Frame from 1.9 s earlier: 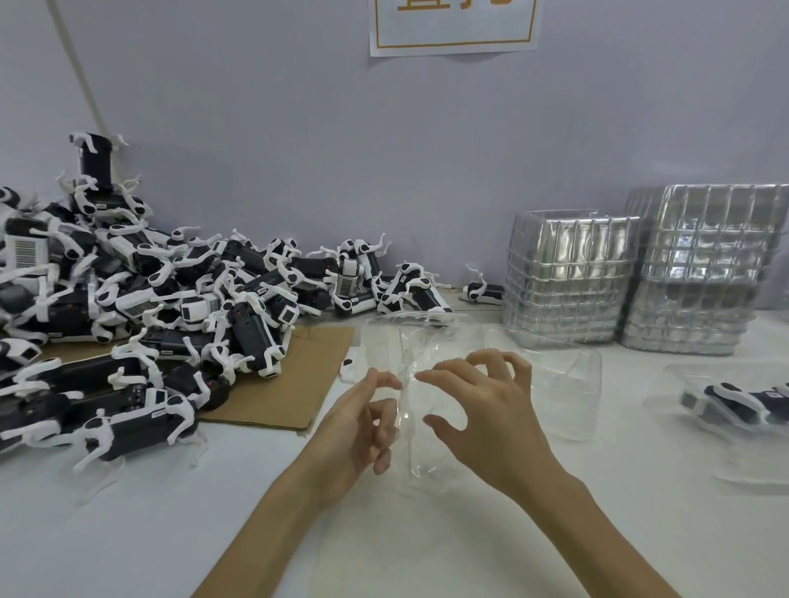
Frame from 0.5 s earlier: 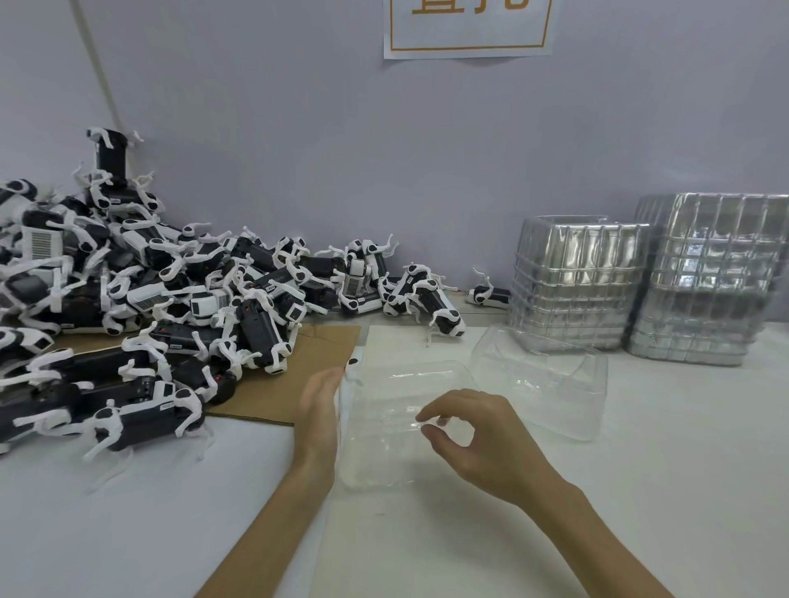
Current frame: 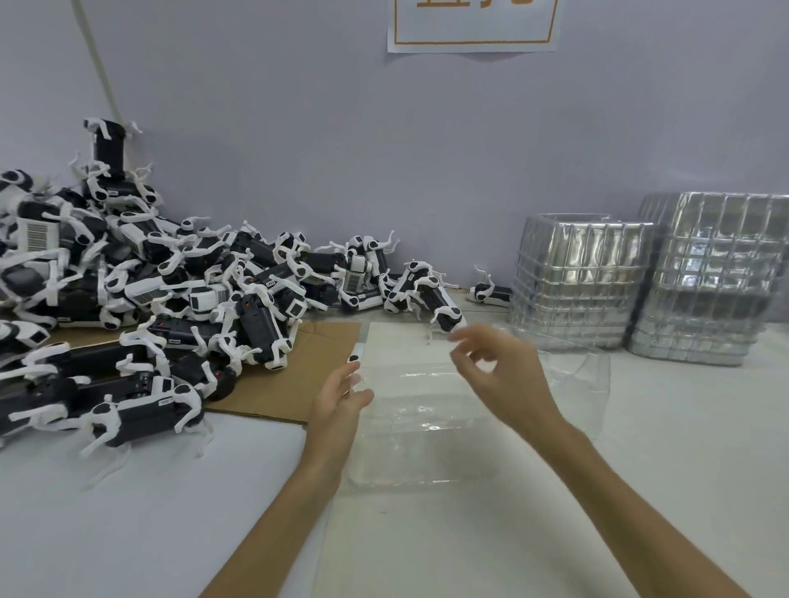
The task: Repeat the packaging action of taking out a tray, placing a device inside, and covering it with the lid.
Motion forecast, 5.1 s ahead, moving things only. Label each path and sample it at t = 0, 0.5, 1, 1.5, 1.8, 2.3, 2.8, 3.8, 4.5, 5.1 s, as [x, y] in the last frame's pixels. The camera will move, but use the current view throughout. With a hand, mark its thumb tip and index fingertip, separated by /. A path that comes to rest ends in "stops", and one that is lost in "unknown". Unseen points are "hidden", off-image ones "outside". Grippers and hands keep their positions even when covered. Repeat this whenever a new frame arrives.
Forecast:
clear plastic tray: [422, 428] [432, 430] [438, 436] [437, 435] [435, 439] [437, 440] [444, 444] [440, 451] [442, 453] [445, 445]
black and white robot dog toy: [436, 305] [434, 302] [444, 286] [514, 316] [511, 340] [494, 329] [523, 340] [443, 408] [447, 415] [450, 408]
left hand: [370, 394]/[365, 360] [373, 396]/[371, 361] [379, 398]/[376, 364] [379, 399]/[378, 366] [379, 398]/[378, 365] [379, 398]/[379, 366] [385, 400]/[386, 368] [387, 403]/[390, 372] [386, 396]/[384, 382] [415, 405]/[395, 365]
right hand: [455, 357]/[447, 343] [439, 336]/[464, 311] [448, 261]/[465, 274] [543, 331]/[526, 319] [524, 344]/[518, 338] [514, 369]/[502, 322] [545, 327]/[501, 323] [468, 410]/[447, 386] [467, 404]/[443, 393] [471, 403]/[458, 390]

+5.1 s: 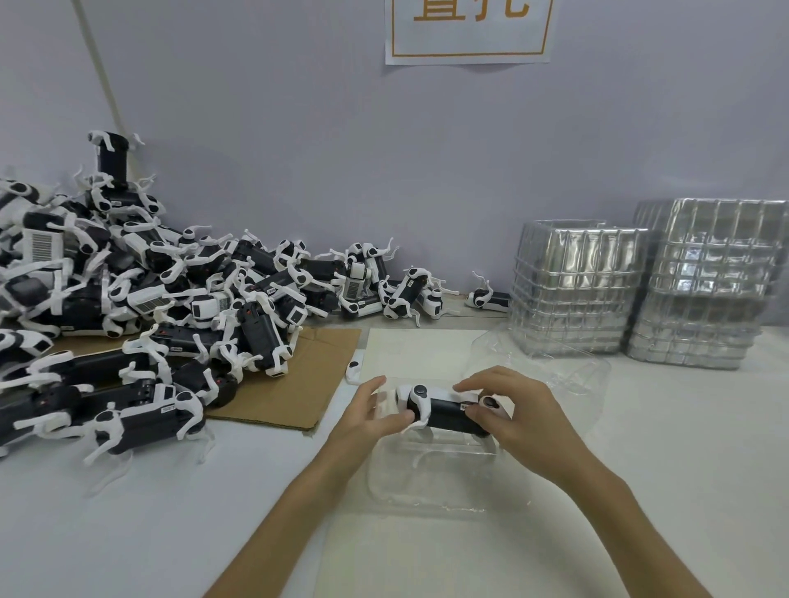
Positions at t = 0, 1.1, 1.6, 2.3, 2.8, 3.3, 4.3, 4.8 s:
clear plastic tray: [444, 450] [437, 407] [437, 402] [433, 388] [432, 392] [437, 420] [452, 465] [460, 467]
clear plastic tray: [542, 380] [542, 380] [542, 380] [542, 380] [542, 380] [541, 364] [468, 334] [468, 334]
black and white robot dog toy: [449, 413] [439, 385] [438, 387] [434, 379] [434, 381] [441, 408] [461, 444] [458, 433]
left hand: [414, 411]/[394, 370] [416, 398]/[378, 348] [417, 413]/[372, 347] [408, 401]/[375, 346] [414, 405]/[371, 348] [418, 406]/[377, 355] [394, 405]/[389, 381] [400, 410]/[406, 395]
right hand: [470, 408]/[456, 395] [483, 382]/[490, 338] [486, 375]/[494, 338] [481, 377]/[484, 349] [481, 381]/[492, 351] [526, 366]/[516, 358] [517, 373]/[501, 368] [460, 418]/[438, 419]

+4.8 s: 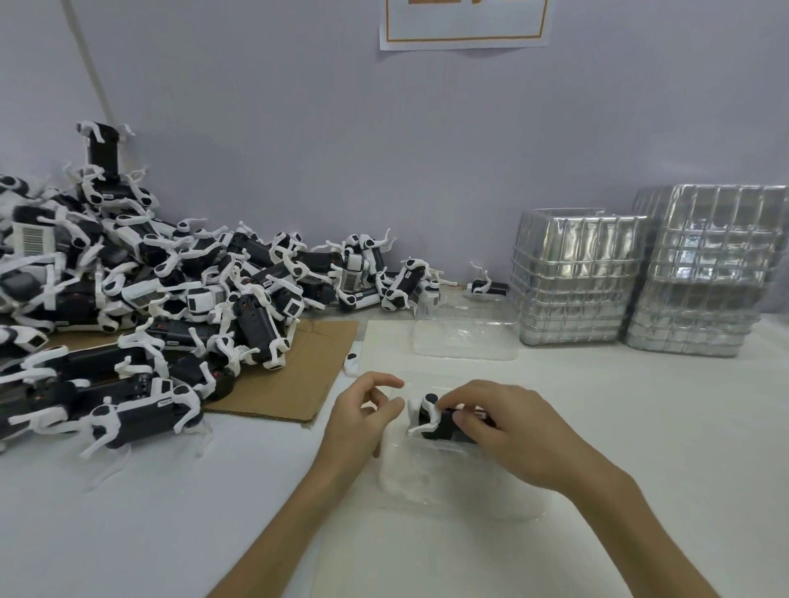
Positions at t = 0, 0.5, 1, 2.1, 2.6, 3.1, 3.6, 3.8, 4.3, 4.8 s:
clear plastic tray: [459, 456] [543, 423] [588, 415] hidden hidden hidden hidden hidden hidden hidden
clear plastic tray: [465, 325] [465, 325] [465, 325] [459, 323] [432, 330] [428, 354] [422, 360] [434, 319] [423, 387] [422, 366]
black and white robot dog toy: [456, 423] [535, 401] [577, 394] hidden hidden hidden hidden hidden hidden hidden
left hand: [398, 400]/[404, 386] [425, 416]/[439, 393] [362, 396]/[375, 385] [371, 405]/[387, 398] [404, 389]/[406, 386] [377, 373]/[390, 371] [419, 403]/[418, 405] [390, 377]/[406, 372] [334, 361]/[376, 378] [349, 359]/[363, 363]
right hand: [458, 408]/[436, 409] [467, 386]/[458, 353] [457, 388]/[490, 364] [471, 335]/[469, 307] [445, 372]/[447, 367] [466, 403]/[449, 380] [436, 399]/[435, 371] [457, 396]/[447, 366] [503, 379]/[482, 377] [494, 353]/[490, 338]

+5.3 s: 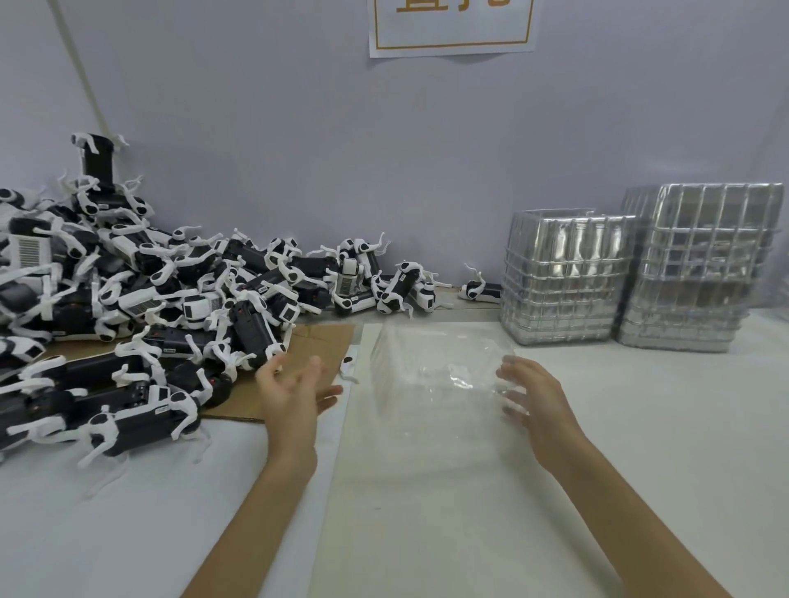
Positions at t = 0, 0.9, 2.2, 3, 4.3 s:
clear plastic tray: [441, 388] [458, 402] [456, 408] [441, 431] [423, 377]
black and white robot dog toy: [253, 333] [271, 322] [481, 324] [443, 389] [423, 365]
left hand: [315, 357]/[290, 350] [293, 349]/[289, 374] [412, 375]/[395, 338] [386, 389]/[396, 356] [392, 369]/[362, 340]
right hand: [502, 366]/[497, 357] [523, 374]/[515, 362] [510, 345]/[516, 315] [467, 378]/[450, 372] [466, 365]/[480, 318]

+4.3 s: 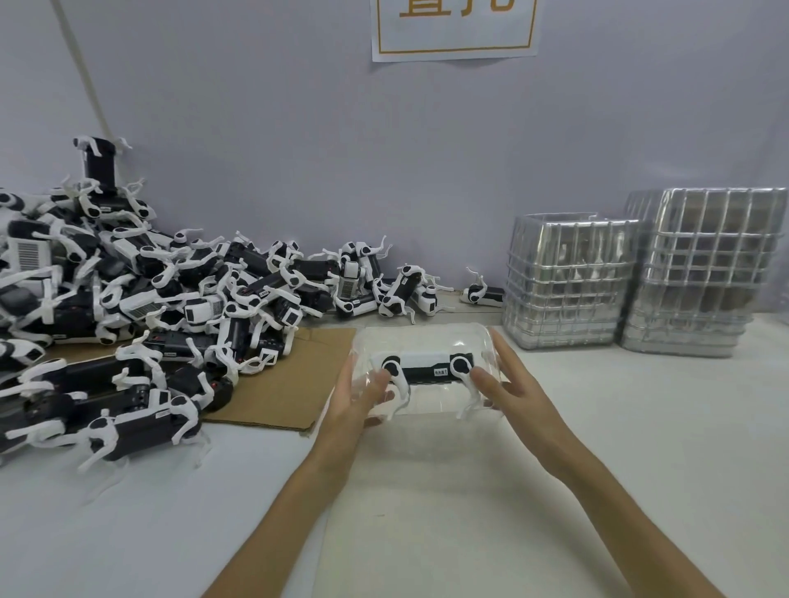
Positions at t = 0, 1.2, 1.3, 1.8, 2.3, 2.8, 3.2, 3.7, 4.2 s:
clear plastic tray: [427, 382] [430, 383] [428, 384] [426, 381] [426, 384] [450, 412] [453, 416] [521, 428] [557, 423]
black and white robot dog toy: [427, 370] [434, 371] [430, 371] [426, 375] [426, 374] [451, 394] [456, 397] [514, 406] [547, 402]
left hand: [395, 373]/[364, 344] [417, 406]/[377, 351] [415, 404]/[376, 352] [410, 397]/[381, 362] [410, 390]/[378, 364] [375, 384]/[356, 364] [388, 388]/[389, 374] [422, 420]/[429, 385] [350, 394]/[358, 376]
right hand: [470, 370]/[484, 323] [471, 370]/[489, 331] [470, 375]/[486, 330] [465, 380]/[483, 333] [466, 374]/[478, 335] [489, 374]/[498, 370] [460, 390]/[442, 372] [456, 367]/[450, 334] [431, 372]/[462, 351]

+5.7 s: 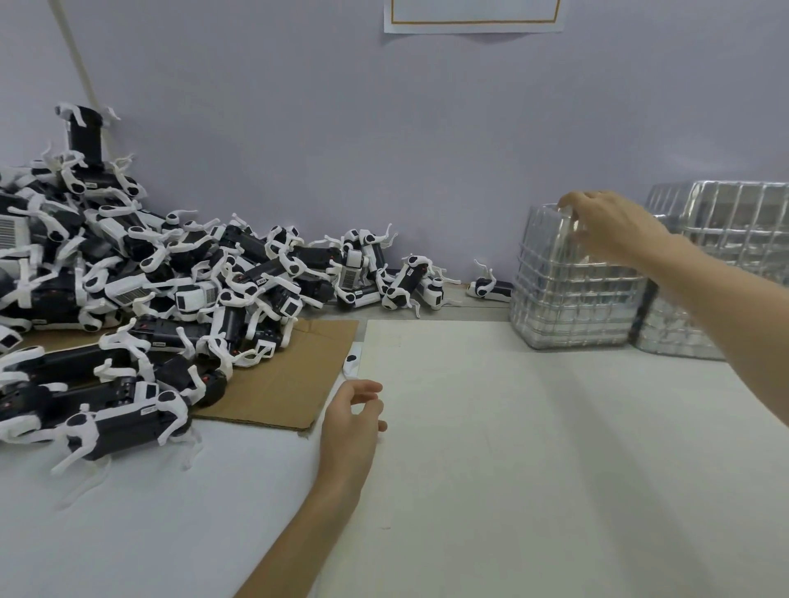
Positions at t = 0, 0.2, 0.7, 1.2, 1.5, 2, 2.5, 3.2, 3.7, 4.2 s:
bunch of nested clear trays: [587, 232] [584, 233] [612, 185] [584, 227] [578, 225] [578, 227] [608, 123] [454, 335] [448, 363] [458, 382]
left hand: [372, 401]/[383, 386] [371, 402]/[382, 388] [375, 406]/[388, 395] [377, 407]/[392, 399] [464, 349]/[454, 335] [571, 256]/[528, 243] [568, 262]/[532, 260] [455, 398]/[466, 401] [445, 386]/[456, 379] [465, 396]/[466, 399]
right hand: [582, 229]/[565, 203] [575, 252]/[567, 208] [588, 212]/[605, 140] [569, 268]/[564, 201] [568, 269]/[563, 198] [565, 270]/[566, 206] [589, 155]/[596, 82] [422, 379]/[433, 313] [457, 423]/[475, 340] [463, 418]/[467, 381]

